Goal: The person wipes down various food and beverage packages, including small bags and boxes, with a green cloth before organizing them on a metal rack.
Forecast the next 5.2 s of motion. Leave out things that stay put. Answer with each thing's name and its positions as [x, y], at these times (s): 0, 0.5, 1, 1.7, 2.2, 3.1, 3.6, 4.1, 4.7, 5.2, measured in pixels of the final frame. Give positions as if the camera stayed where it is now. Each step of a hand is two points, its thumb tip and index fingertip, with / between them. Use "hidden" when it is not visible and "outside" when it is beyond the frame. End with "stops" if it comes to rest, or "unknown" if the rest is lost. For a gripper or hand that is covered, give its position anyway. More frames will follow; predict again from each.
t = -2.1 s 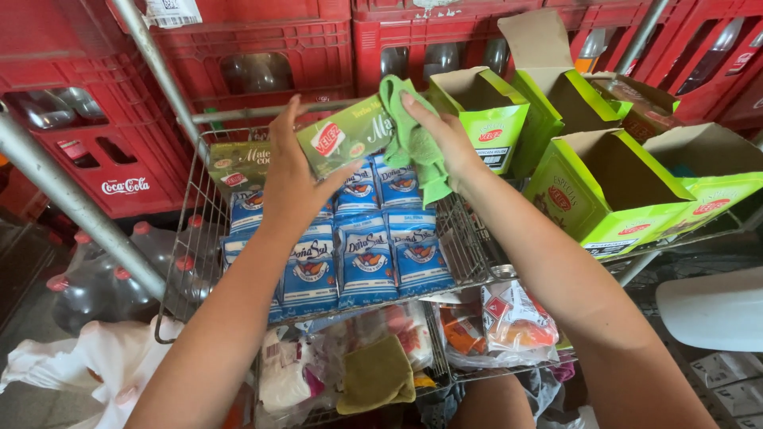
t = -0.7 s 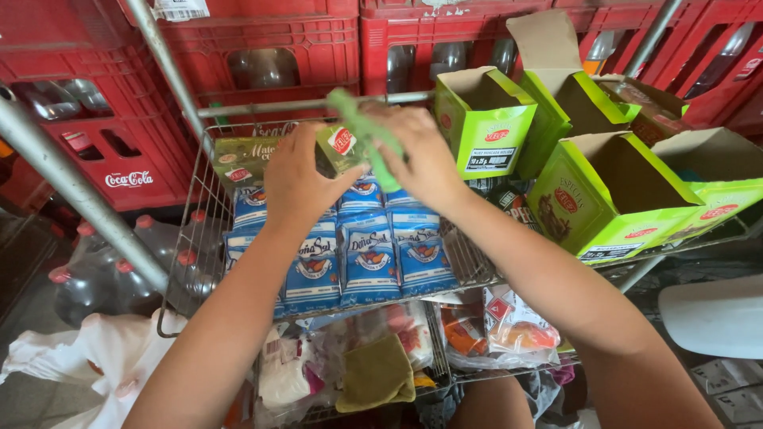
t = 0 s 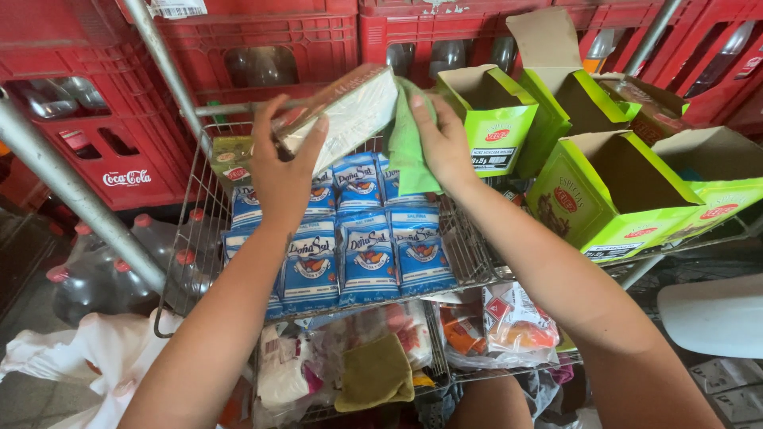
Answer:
green cleaning cloth: [410, 141] [416, 144] [421, 102] [355, 164] [403, 123] [407, 145] [421, 144] [410, 188] [381, 125] [344, 143]
olive-green Mate cocido tea box: [339, 116] [364, 122] [367, 133] [377, 130] [362, 135] [362, 112] [384, 121] [361, 169] [363, 168] [341, 178]
left hand: [326, 118]/[282, 98] [379, 193]/[307, 95] [369, 182]/[334, 128] [370, 169]/[345, 132] [368, 175]/[337, 127] [361, 157]/[313, 113] [360, 157]/[346, 133] [377, 176]/[346, 131] [379, 185]/[350, 142] [372, 182]/[344, 144]
right hand: [412, 94]/[406, 94] [419, 90]/[418, 100] [439, 93]/[439, 64] [360, 152]/[349, 129] [404, 111]/[413, 93] [408, 91]/[395, 119] [417, 98]/[417, 81] [381, 153]/[378, 119] [380, 134]/[391, 99] [353, 173]/[347, 155]

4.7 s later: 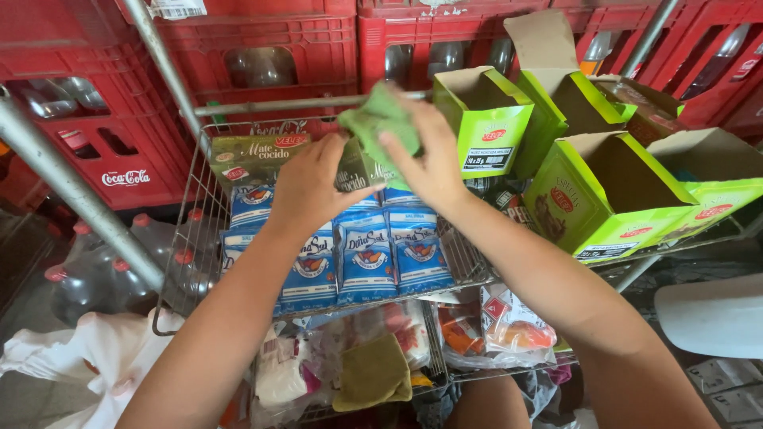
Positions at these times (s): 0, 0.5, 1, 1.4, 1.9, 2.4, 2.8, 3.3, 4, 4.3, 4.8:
green cleaning cloth: [379, 124] [342, 142] [364, 142] [404, 171] [412, 210] [416, 195] [428, 171] [368, 164] [367, 150] [390, 127] [366, 160]
olive-green Mate cocido tea box: [361, 167] [340, 177] [351, 169] [336, 151] [335, 156] [358, 169] [360, 160] [352, 178] [349, 169] [353, 156] [346, 170]
left hand: [377, 184]/[349, 141] [370, 181]/[342, 143] [373, 185]/[347, 142] [351, 147]/[310, 114] [307, 131]/[300, 101] [372, 215]/[349, 129] [376, 197]/[343, 136] [375, 207]/[354, 148] [370, 189]/[339, 138] [376, 189]/[331, 127] [371, 190]/[347, 143]
right hand: [378, 133]/[389, 99] [351, 172]/[345, 154] [368, 143]/[362, 133] [396, 125]/[382, 133] [351, 179]/[356, 167] [375, 150]/[366, 171] [405, 100]/[391, 149] [363, 175]/[375, 137] [363, 142]/[357, 116] [394, 120]/[394, 86] [361, 150]/[353, 121]

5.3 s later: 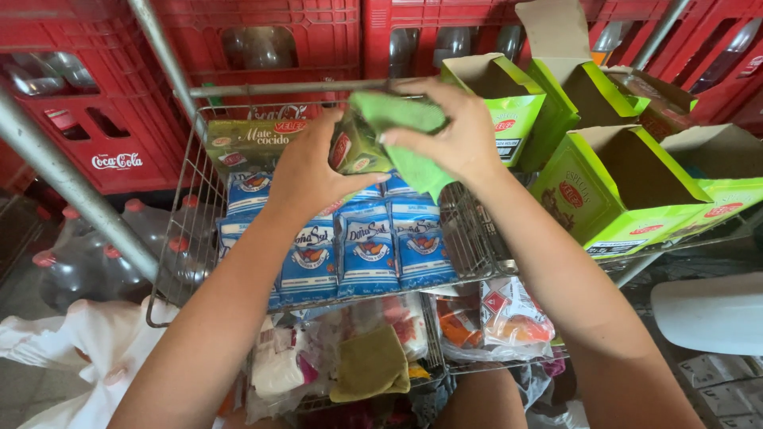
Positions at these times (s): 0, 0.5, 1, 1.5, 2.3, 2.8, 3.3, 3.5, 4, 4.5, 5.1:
green cleaning cloth: [405, 137] [404, 132] [361, 150] [414, 129] [409, 144] [400, 150] [394, 155] [397, 158] [397, 161] [397, 168] [407, 173]
olive-green Mate cocido tea box: [361, 147] [339, 154] [297, 130] [343, 114] [338, 164] [306, 172] [277, 167] [278, 165] [280, 166] [250, 163] [247, 165]
left hand: [382, 184]/[342, 120] [369, 138]/[312, 88] [262, 100]/[223, 122] [353, 140]/[291, 64] [347, 194]/[320, 140] [312, 193]/[293, 139] [280, 189]/[254, 144] [279, 188]/[256, 140] [277, 184]/[275, 137] [314, 178]/[302, 135] [368, 146]/[356, 151]
right hand: [378, 138]/[395, 91] [371, 133]/[395, 104] [346, 207]/[361, 115] [389, 151]/[396, 108] [402, 115]/[397, 110] [385, 119]/[389, 118] [380, 124]/[387, 123] [382, 127]/[389, 126] [381, 126]/[390, 129] [375, 144]/[388, 138] [378, 148]/[384, 137]

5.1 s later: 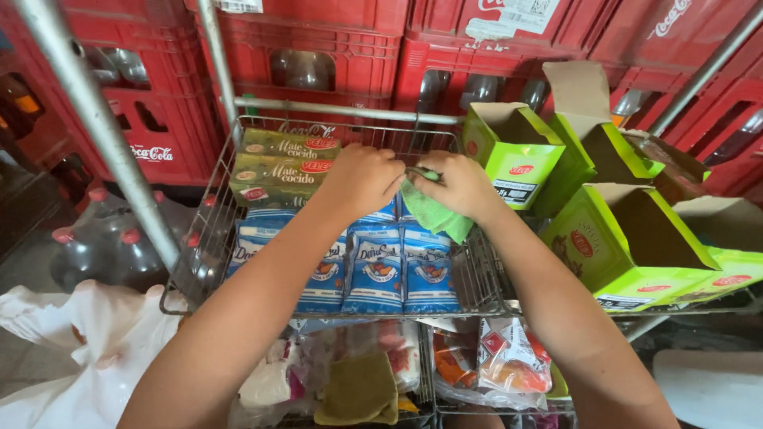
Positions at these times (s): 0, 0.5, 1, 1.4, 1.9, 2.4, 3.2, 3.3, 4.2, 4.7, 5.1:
green cleaning cloth: [434, 210] [432, 236] [430, 240] [430, 240] [430, 240] [430, 240] [430, 240] [430, 240] [430, 240] [430, 240] [415, 240]
olive-green Mate cocido tea box: [666, 163] [666, 163] [666, 163] [666, 163] [663, 158] [660, 161] [710, 68] [642, 67] [391, 136] [377, 149] [351, 142]
left hand: [399, 180]/[386, 182] [388, 181]/[377, 185] [389, 186]/[377, 187] [393, 187]/[373, 199] [400, 190]/[380, 201] [398, 191]/[378, 200] [405, 189]/[402, 178] [419, 183]/[407, 149] [380, 169]/[344, 106] [363, 174]/[333, 118] [343, 166]/[312, 113]
right hand: [408, 182]/[414, 173] [395, 233]/[402, 208] [412, 171]/[423, 167] [516, 73]/[519, 90] [663, 169]/[681, 161] [652, 176]/[669, 153] [717, 45]/outside [679, 49]/outside [433, 108]/[430, 111] [405, 129]/[421, 128] [393, 259]/[378, 206]

